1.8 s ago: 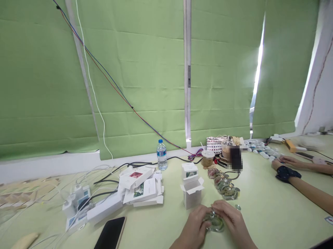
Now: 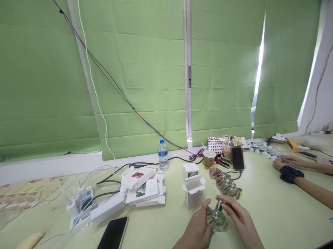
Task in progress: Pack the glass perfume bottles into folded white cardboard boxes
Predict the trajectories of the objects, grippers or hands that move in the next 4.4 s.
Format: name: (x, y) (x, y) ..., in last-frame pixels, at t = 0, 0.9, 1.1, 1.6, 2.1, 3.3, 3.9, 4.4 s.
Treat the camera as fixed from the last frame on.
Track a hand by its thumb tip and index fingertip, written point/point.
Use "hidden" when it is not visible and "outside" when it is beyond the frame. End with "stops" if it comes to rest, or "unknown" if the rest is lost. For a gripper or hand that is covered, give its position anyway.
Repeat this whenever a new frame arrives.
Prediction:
round glass perfume bottle: (217, 220) (215, 217) (216, 217) (214, 214) (194, 184) hidden hidden hidden
silver perfume cap: (219, 205) (211, 207) (212, 207) hidden hidden hidden hidden hidden
left hand: (211, 229)/(211, 201) (211, 224)/(211, 200) (212, 226)/(212, 202) (194, 202)/(187, 187) (188, 207)/(186, 184) (189, 200)/(178, 181) (189, 201)/(188, 190) (191, 197)/(190, 189)
right hand: (223, 205)/(218, 198) (219, 219)/(212, 205) (222, 222)/(213, 204) (221, 213)/(215, 198) (200, 181)/(194, 173) (209, 177)/(204, 174) (209, 177)/(204, 176) (201, 184)/(198, 183)

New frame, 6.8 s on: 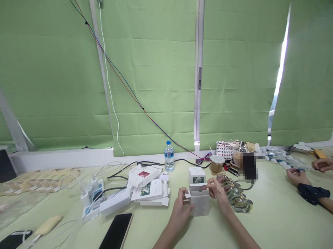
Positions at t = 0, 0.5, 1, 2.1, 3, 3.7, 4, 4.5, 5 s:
small white perfume box: (199, 203) (199, 204) (199, 204) (200, 204) (199, 203) (199, 203) (199, 198) (200, 200) (197, 197)
left hand: (192, 206)/(190, 196) (192, 197)/(190, 203) (193, 192)/(187, 200) (194, 199)/(194, 196) (194, 202)/(191, 194) (193, 202)/(195, 196) (198, 210)/(198, 200) (191, 201)/(186, 185) (189, 205)/(191, 188)
right hand: (213, 184)/(204, 190) (208, 184)/(207, 190) (204, 190)/(205, 185) (206, 186)/(205, 187) (202, 189)/(199, 191) (204, 195)/(198, 195) (204, 195)/(197, 190) (202, 196)/(195, 190) (201, 193)/(197, 185)

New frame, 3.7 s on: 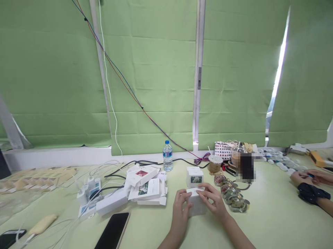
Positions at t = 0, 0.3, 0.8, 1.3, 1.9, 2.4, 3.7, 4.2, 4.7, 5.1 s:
small white perfume box: (196, 203) (198, 198) (201, 200) (196, 197) (191, 197) (200, 188) (199, 183) stops
tall white box with green floral picture: (145, 189) (145, 189) (145, 189) (145, 189) (145, 189) (145, 189) (145, 189) (154, 186) (183, 201) (186, 203)
white box with pink floral picture: (142, 174) (142, 174) (142, 174) (142, 174) (142, 174) (142, 174) (142, 174) (141, 174) (148, 186) (148, 186)
left hand: (191, 202)/(193, 196) (196, 209)/(196, 199) (188, 201)/(184, 185) (187, 205)/(189, 188) (184, 201)/(182, 182) (192, 211)/(188, 188) (154, 201)/(168, 179) (157, 192)/(164, 167) (183, 192)/(172, 177) (190, 209)/(175, 185)
right hand: (202, 194)/(196, 194) (202, 194)/(195, 189) (200, 195)/(193, 190) (199, 193)/(195, 185) (200, 202)/(196, 182) (205, 191)/(205, 175) (203, 192)/(201, 184) (205, 191)/(202, 183) (200, 201)/(194, 191) (194, 206)/(196, 192)

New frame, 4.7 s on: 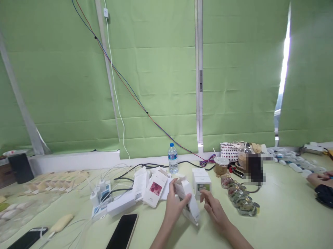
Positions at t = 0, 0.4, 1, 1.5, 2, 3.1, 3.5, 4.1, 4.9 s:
tall white box with green floral picture: (188, 201) (191, 203) (196, 212) (197, 212) (197, 214) (194, 211) (200, 217) (201, 219) (199, 221)
left hand: (188, 193)/(177, 179) (196, 210)/(181, 187) (187, 199)/(184, 186) (188, 200)/(186, 187) (190, 202)/(187, 190) (187, 201)/(187, 192) (194, 206)/(194, 195) stops
right hand: (206, 202)/(199, 193) (200, 207)/(202, 194) (205, 195)/(202, 187) (206, 194)/(202, 188) (206, 197)/(202, 193) (207, 196)/(202, 192) (214, 188)/(202, 184) (206, 191)/(199, 191) (203, 193)/(197, 193)

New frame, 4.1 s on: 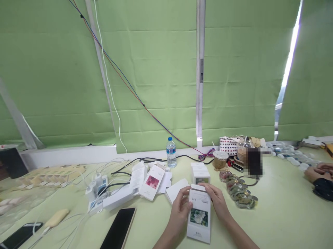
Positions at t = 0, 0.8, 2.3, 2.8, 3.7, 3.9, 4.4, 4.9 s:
tall white box with green floral picture: (199, 215) (198, 216) (196, 229) stops
black smartphone in pale case: (118, 229) (118, 229) (119, 230) (120, 230) (113, 245) (113, 245) (117, 237) (114, 242)
left hand: (193, 201)/(192, 189) (192, 202)/(190, 190) (124, 232)/(112, 221) (124, 230)/(116, 221) (108, 245)/(104, 230) (110, 239)/(105, 230) (127, 225)/(112, 218) (130, 221)/(121, 214)
right hand: (205, 186)/(197, 186) (202, 188)/(196, 188) (198, 195)/(193, 196) stops

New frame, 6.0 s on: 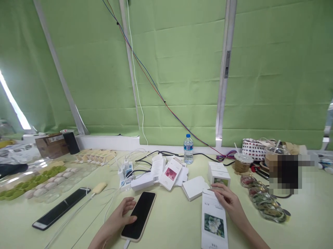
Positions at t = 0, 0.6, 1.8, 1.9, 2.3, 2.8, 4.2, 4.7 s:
black smartphone in pale case: (139, 216) (142, 213) (143, 213) (142, 213) (143, 209) (148, 213) (155, 218) (155, 216)
left hand: (136, 215)/(135, 201) (151, 210)/(139, 207) (150, 211)/(140, 206) (148, 217)/(138, 209) (147, 209)/(138, 214) (147, 225)/(142, 208) (152, 230)/(151, 208) (151, 229)/(151, 206)
right hand: (216, 192)/(210, 193) (214, 195)/(208, 196) (213, 196)/(207, 199) (212, 196)/(207, 200) (200, 201)/(195, 199) (156, 219)/(152, 187) (164, 228)/(153, 205) (164, 229)/(153, 199)

